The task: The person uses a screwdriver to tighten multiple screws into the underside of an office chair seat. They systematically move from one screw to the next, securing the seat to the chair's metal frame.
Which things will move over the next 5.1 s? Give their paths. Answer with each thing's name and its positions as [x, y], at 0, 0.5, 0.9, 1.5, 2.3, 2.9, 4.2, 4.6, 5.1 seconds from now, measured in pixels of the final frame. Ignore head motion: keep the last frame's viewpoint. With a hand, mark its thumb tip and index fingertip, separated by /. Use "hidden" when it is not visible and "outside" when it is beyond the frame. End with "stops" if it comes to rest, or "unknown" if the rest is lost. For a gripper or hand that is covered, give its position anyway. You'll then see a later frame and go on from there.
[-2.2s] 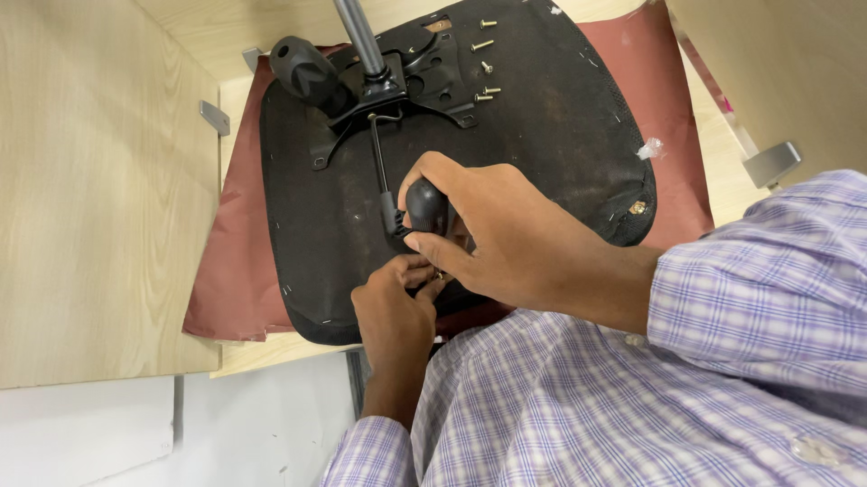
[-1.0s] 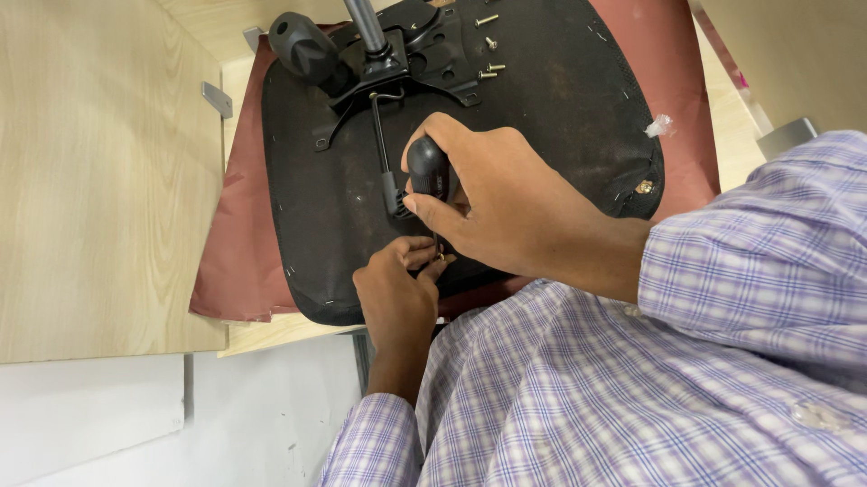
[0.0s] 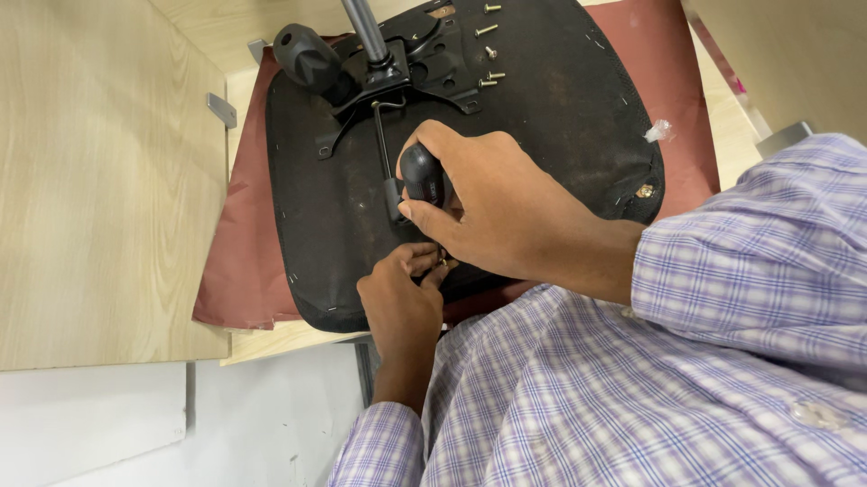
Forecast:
black-handled screwdriver: [425, 185] [439, 173] [440, 174] [445, 188] [414, 205] [413, 215] [432, 190] [413, 218] [425, 198]
small metal screw: [442, 261] [444, 258] [446, 258] hidden hidden hidden hidden [453, 280] [450, 276]
left hand: [442, 269]/[433, 252] [444, 264]/[434, 249] [444, 265]/[434, 248] [449, 261]/[433, 242] [435, 268]/[441, 256] [453, 274]/[437, 273] [465, 286]/[444, 272] [449, 276]/[448, 261] [442, 283]/[441, 257]
right hand: [405, 207]/[417, 174] [421, 195]/[435, 162] [421, 197]/[436, 169] [415, 215]/[452, 165] [380, 237]/[383, 193] [385, 254]/[405, 208] [408, 221]/[398, 184] [413, 250]/[391, 198] [414, 229]/[392, 186]

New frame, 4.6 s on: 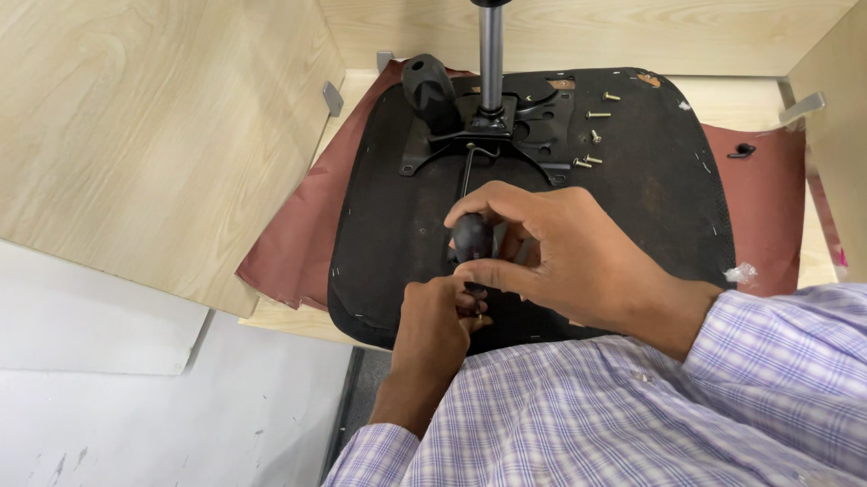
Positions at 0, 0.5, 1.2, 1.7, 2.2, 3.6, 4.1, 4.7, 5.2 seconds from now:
black-handled screwdriver: [474, 248] [492, 234] [477, 242] [488, 261] [469, 253] [501, 245] [489, 253] [495, 242] [482, 241]
left hand: [477, 311]/[481, 297] [468, 315]/[477, 291] [484, 323]/[483, 297] [470, 308]/[480, 308] [472, 311]/[465, 323] [475, 297]/[485, 306] [478, 303]/[482, 317] [487, 312]/[477, 305] [491, 313]/[481, 305]
right hand: [464, 275]/[460, 223] [473, 257]/[467, 213] [462, 266]/[445, 226] [467, 289]/[462, 257] [448, 286]/[458, 237] [461, 267]/[477, 237] [456, 281]/[483, 238] [458, 270]/[503, 225] [478, 262]/[455, 220]

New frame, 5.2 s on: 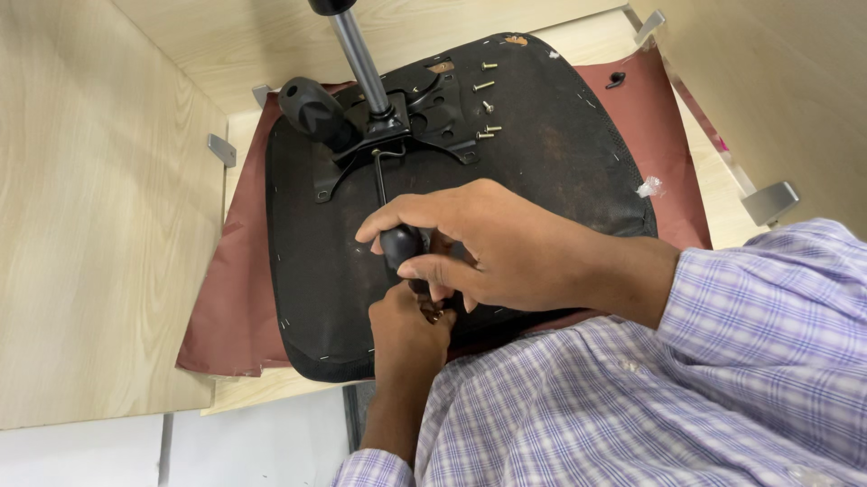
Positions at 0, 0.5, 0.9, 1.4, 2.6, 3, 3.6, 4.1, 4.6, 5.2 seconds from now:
black-handled screwdriver: [405, 253] [425, 245] [412, 255] [404, 249] [431, 240] [432, 248] [415, 248] [437, 232] [429, 227] [419, 236]
left hand: [451, 311]/[439, 306] [434, 306]/[443, 305] [448, 315]/[436, 318] [429, 314]/[441, 305] [435, 308]/[435, 310] [438, 306]/[431, 307] stops
right hand: [407, 276]/[373, 240] [398, 273]/[389, 243] [379, 291]/[410, 241] [399, 272]/[371, 233] [403, 267]/[400, 240] [404, 287]/[430, 242] [409, 277]/[391, 239] [407, 262]/[416, 239] [400, 266]/[423, 208] [408, 256]/[380, 238]

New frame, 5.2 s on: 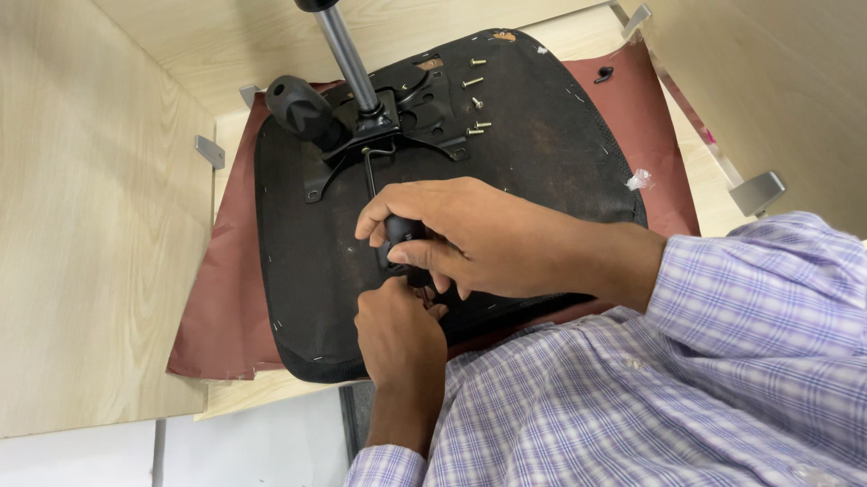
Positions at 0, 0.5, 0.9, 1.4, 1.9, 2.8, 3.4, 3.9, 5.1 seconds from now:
black-handled screwdriver: [405, 235] [419, 230] [402, 239] [416, 220] [405, 225] [416, 231] [398, 235] [414, 222] [396, 231]
right hand: [394, 256]/[366, 238] [385, 268]/[433, 229] [398, 251]/[371, 243] [391, 253]/[411, 216] [404, 263]/[389, 222] [409, 274]/[408, 218] [391, 265]/[361, 222] [391, 257]/[426, 198] [379, 268]/[383, 219]

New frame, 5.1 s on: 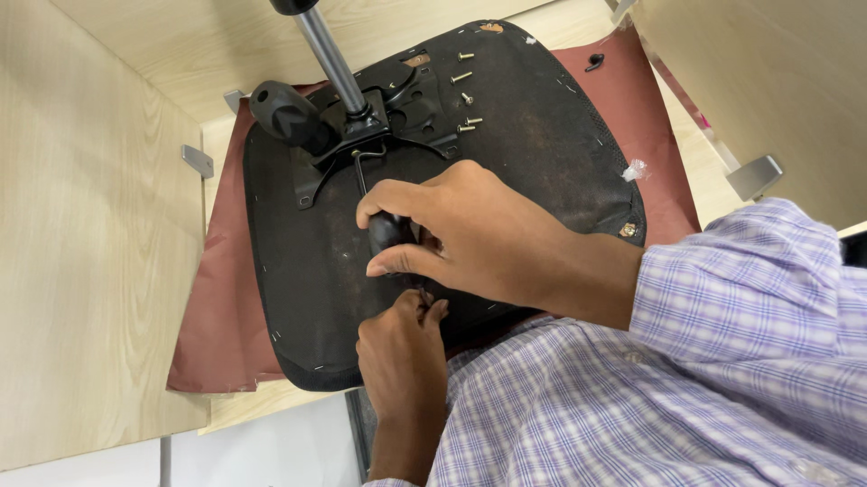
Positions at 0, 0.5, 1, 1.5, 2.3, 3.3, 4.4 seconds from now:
black-handled screwdriver: [390, 237] [387, 236] [395, 230] [386, 235] [401, 237] [396, 230] [402, 220]
right hand: [374, 274]/[376, 224] [375, 255]/[361, 219] [381, 252]/[374, 219] [372, 256]/[364, 223] [363, 274]/[393, 225] [371, 283]/[388, 212] [376, 259]/[388, 211]

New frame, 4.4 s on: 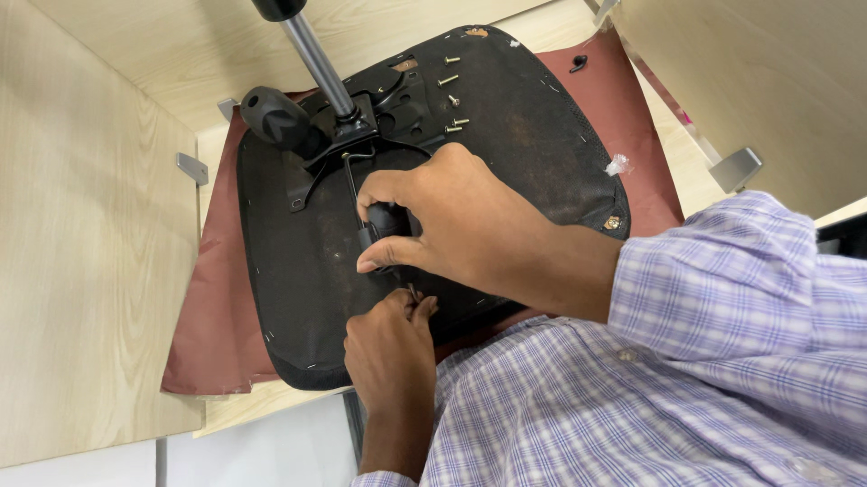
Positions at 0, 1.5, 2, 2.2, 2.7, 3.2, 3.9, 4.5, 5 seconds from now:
black-handled screwdriver: [390, 227] [388, 233] [398, 219] [394, 220] [388, 242] [385, 230] [396, 253] [397, 241] [393, 247]
right hand: [366, 268]/[377, 219] [383, 249]/[350, 219] [379, 251]/[380, 191] [370, 266]/[396, 212] [381, 264]/[368, 229] [367, 276]/[385, 215] [404, 252]/[372, 235] [385, 273]/[379, 211] [391, 277]/[374, 231]

